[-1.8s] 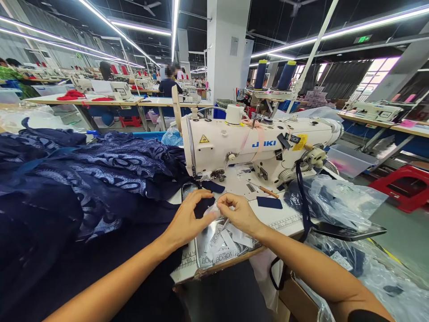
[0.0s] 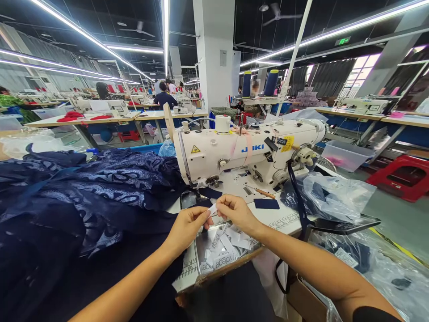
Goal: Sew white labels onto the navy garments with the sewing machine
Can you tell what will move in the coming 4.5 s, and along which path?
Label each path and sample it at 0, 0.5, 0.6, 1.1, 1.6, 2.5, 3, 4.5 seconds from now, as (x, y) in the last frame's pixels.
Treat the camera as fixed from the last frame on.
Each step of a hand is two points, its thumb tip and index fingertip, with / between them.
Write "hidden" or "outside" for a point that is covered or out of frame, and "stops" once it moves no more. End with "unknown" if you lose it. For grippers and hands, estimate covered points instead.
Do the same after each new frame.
white label: (213, 211) (210, 212) (210, 208) (224, 203) (198, 211) (195, 211) hidden (196, 208)
navy garment piece: (164, 221) (164, 221) (164, 221) (165, 216) (153, 216) (159, 211) (181, 179) (152, 218)
left hand: (211, 212)/(214, 223) (202, 217)/(207, 205) (198, 211)/(199, 200) (203, 206)/(202, 207) (202, 205)/(202, 213) (203, 209)/(201, 211) (193, 198)/(195, 200) (193, 214)/(193, 220)
right hand: (216, 205)/(217, 209) (214, 207)/(219, 214) (218, 205)/(222, 210) (229, 200)/(232, 205) (204, 204)/(207, 207) (201, 206)/(203, 207) (229, 168)/(225, 166) (209, 213)/(208, 210)

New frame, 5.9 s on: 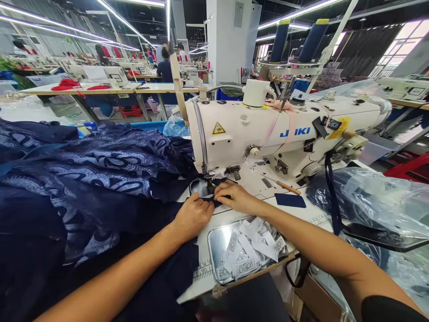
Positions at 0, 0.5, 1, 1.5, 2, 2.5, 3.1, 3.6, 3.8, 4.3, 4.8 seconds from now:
navy garment piece: (168, 213) (171, 212) (161, 211) (159, 214) (151, 214) (164, 209) (166, 209) (168, 208) (168, 206) (163, 191) (168, 189)
left hand: (210, 205)/(210, 208) (211, 206)/(210, 208) (207, 216)/(207, 215) (201, 219)/(212, 216) (192, 217)/(199, 216) (203, 205)/(210, 207) (203, 204)/(211, 206) (206, 202)/(212, 203) (207, 200)/(212, 201) (191, 197)/(198, 196) (207, 193)/(208, 193)
right hand: (217, 199)/(214, 203) (221, 202)/(214, 203) (221, 206)/(215, 207) (220, 203)/(210, 206) (222, 202)/(212, 200) (225, 192)/(213, 192) (224, 190)/(212, 190) (223, 188)/(212, 187) (223, 187)/(212, 186) (219, 198)/(214, 189) (216, 201)/(210, 191)

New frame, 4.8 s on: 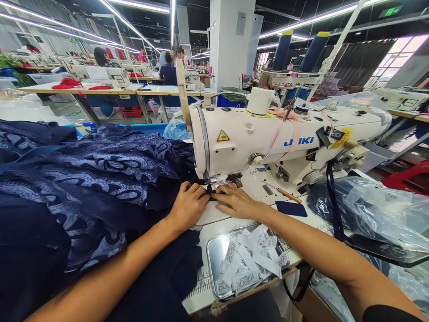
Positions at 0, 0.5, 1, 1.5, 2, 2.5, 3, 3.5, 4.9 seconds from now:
navy garment piece: (168, 195) (168, 194) (168, 191) (168, 189) (166, 189) (165, 183) (166, 181) (165, 184) (179, 186)
bundle of navy lace garments: (79, 192) (79, 192) (79, 192) (79, 192) (79, 192) (79, 192) (79, 192) (79, 192) outside
left hand: (207, 200)/(209, 199) (206, 202)/(211, 203) (200, 202)/(212, 202) (198, 201)/(211, 198) (200, 196)/(206, 194) (201, 194)/(203, 191) (200, 193)/(203, 189) (201, 191)/(203, 186) (147, 262)/(155, 231)
right hand: (217, 207)/(211, 197) (219, 205)/(214, 202) (220, 206)/(213, 202) (215, 211)/(212, 198) (216, 206)/(213, 189) (227, 208)/(226, 201) (227, 202)/(225, 205) (225, 204)/(222, 206) (223, 206)/(224, 205)

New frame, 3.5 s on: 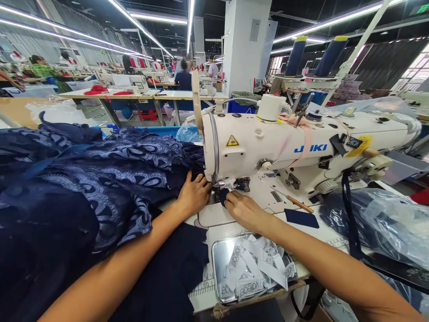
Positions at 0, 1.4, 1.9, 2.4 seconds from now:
navy garment piece: (176, 183) (186, 186) (182, 167) (182, 167)
bundle of navy lace garments: (84, 192) (6, 222) outside (0, 223)
left hand: (209, 192)/(211, 187) (156, 255)/(165, 227) unknown
right hand: (232, 207)/(229, 208) (230, 208)/(231, 208) (137, 208)/(150, 186) (145, 166)/(155, 160)

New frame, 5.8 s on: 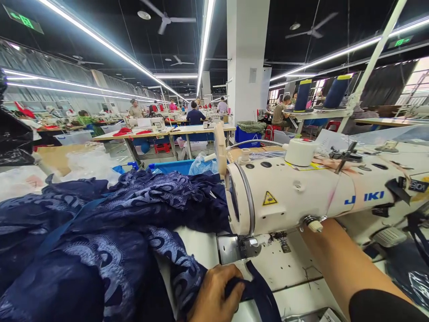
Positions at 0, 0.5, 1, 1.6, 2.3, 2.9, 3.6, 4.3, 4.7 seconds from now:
navy garment piece: (186, 273) (186, 261) (188, 272) (212, 294) (190, 304) (183, 312) (185, 318) (187, 318) (193, 314)
white label: hidden hidden hidden hidden outside outside (258, 312) (261, 316) (260, 313)
left hand: (238, 285)/(243, 287) (242, 277)/(243, 283) (248, 281)/(245, 286) (293, 281)/(280, 284) (257, 284)/(252, 279) (266, 295)/(258, 289) (276, 312)/(269, 306) (279, 316)/(271, 307) (278, 317)/(268, 312)

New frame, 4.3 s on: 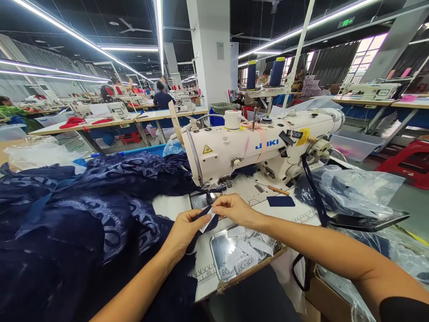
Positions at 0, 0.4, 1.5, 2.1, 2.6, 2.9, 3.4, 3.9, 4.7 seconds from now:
navy garment piece: (160, 228) (163, 226) (174, 217) (171, 216) stops
left hand: (215, 215)/(215, 216) (215, 216)/(214, 220) (211, 213)/(210, 219) (208, 210)/(210, 209) (210, 211)/(212, 210) (212, 211)/(213, 212) (213, 212)/(212, 216) (205, 220)/(209, 223) (212, 212)/(215, 213)
right hand: (210, 211)/(214, 212) (212, 210)/(213, 212) (234, 206)/(233, 204) (217, 202)/(219, 204) (216, 204)/(219, 208) (217, 207)/(215, 210) (221, 213)/(215, 212) (223, 207)/(217, 208) (224, 200)/(212, 199)

